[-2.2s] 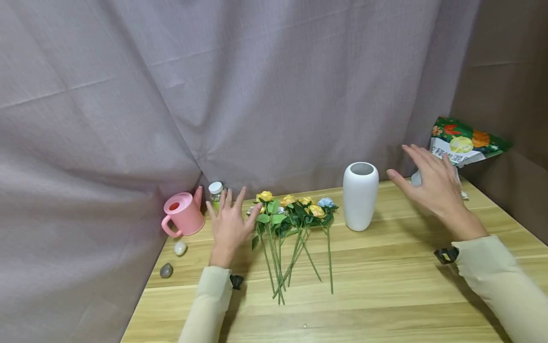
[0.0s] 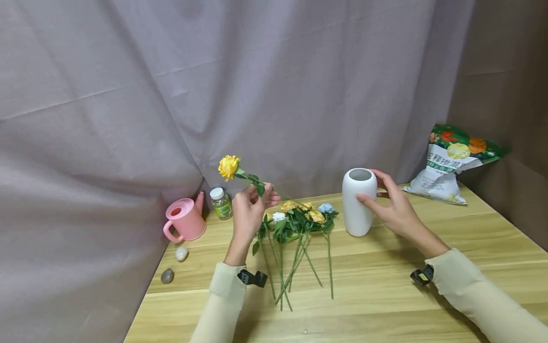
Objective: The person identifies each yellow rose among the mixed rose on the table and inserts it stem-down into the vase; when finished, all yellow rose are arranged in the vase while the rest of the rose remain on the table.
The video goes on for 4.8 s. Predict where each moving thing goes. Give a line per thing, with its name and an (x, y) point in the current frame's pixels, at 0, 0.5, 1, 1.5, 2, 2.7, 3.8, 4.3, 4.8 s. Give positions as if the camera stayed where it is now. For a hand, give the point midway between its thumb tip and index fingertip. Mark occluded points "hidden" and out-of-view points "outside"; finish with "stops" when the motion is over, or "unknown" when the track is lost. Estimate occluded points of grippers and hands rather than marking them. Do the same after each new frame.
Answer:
yellow rose: (249, 178) (258, 150) (307, 155) (334, 156) (362, 155) (370, 165) stops
yellow rose: (308, 232) (308, 232) (308, 232) (308, 232) (308, 232) (308, 232) (310, 230) (310, 227) (308, 221)
left hand: (282, 188) (296, 153) (334, 160) (354, 163) (368, 169) (353, 170) (314, 239) (313, 241) (313, 233)

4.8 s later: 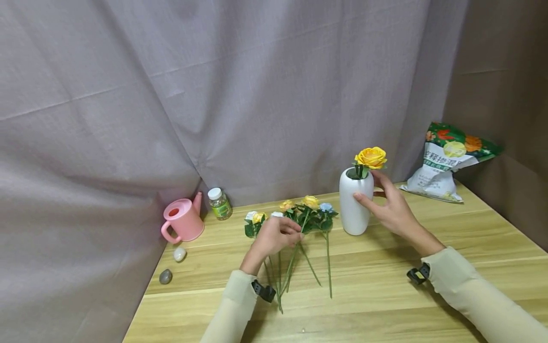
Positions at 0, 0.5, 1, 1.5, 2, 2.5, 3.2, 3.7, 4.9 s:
yellow rose: (306, 220) (299, 206) (297, 195) (299, 175) (289, 155) (262, 141) (286, 139) (324, 139) (354, 158)
left hand: (311, 232) (308, 217) (306, 207) (311, 190) (313, 166) (291, 146) (309, 146) (340, 150) (358, 163)

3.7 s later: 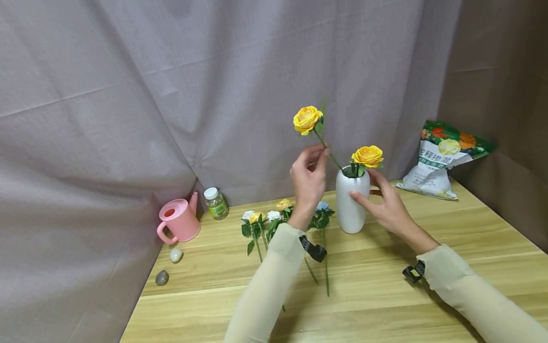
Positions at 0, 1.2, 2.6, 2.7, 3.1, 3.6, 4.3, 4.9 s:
yellow rose: (320, 137) (352, 155) stops
yellow rose: (299, 218) (299, 218) (299, 218) (299, 218) (299, 218) (300, 221) (302, 221) (308, 207)
left hand: (336, 149) (354, 161) (297, 191) (294, 199) (304, 221) (307, 235) (309, 234) (311, 218)

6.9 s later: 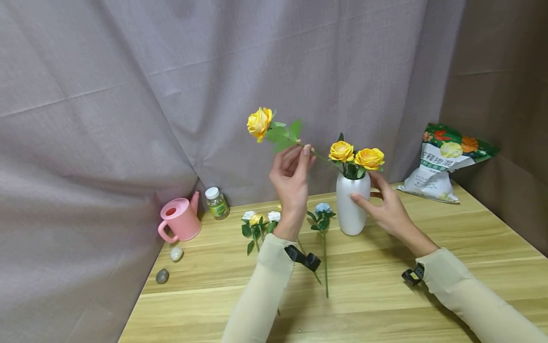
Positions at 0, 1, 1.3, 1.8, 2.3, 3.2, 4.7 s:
yellow rose: (285, 137) (335, 150) (337, 152) (337, 155) (343, 157) stops
left hand: (314, 149) (352, 162) (349, 160) (348, 163) (353, 164) (331, 171) (305, 229)

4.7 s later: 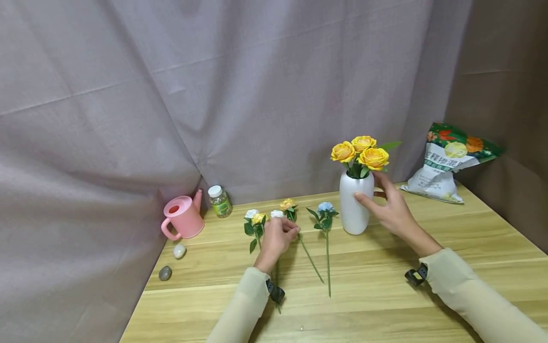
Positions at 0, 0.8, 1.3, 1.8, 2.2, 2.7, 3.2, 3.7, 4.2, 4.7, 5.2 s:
yellow rose: (293, 219) (294, 221) (293, 221) (291, 214) (293, 205) (298, 198) (299, 165) (295, 127) (292, 128) (331, 137) (336, 154)
left hand: (308, 228) (310, 233) (309, 232) (306, 225) (305, 217) (307, 209) (315, 180) (322, 146) (321, 143) (351, 156) (358, 170)

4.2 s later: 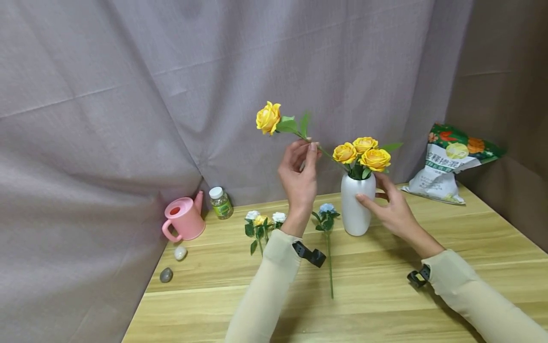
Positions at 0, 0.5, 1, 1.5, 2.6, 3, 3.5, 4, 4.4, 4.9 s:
yellow rose: (294, 130) (332, 138) (337, 155) (341, 156) (348, 162) (347, 154) (349, 160) (351, 157) (352, 159) (341, 160)
left hand: (322, 144) (352, 157) (359, 171) (361, 167) (361, 166) (358, 162) (360, 168) (361, 161) (361, 165) (356, 169)

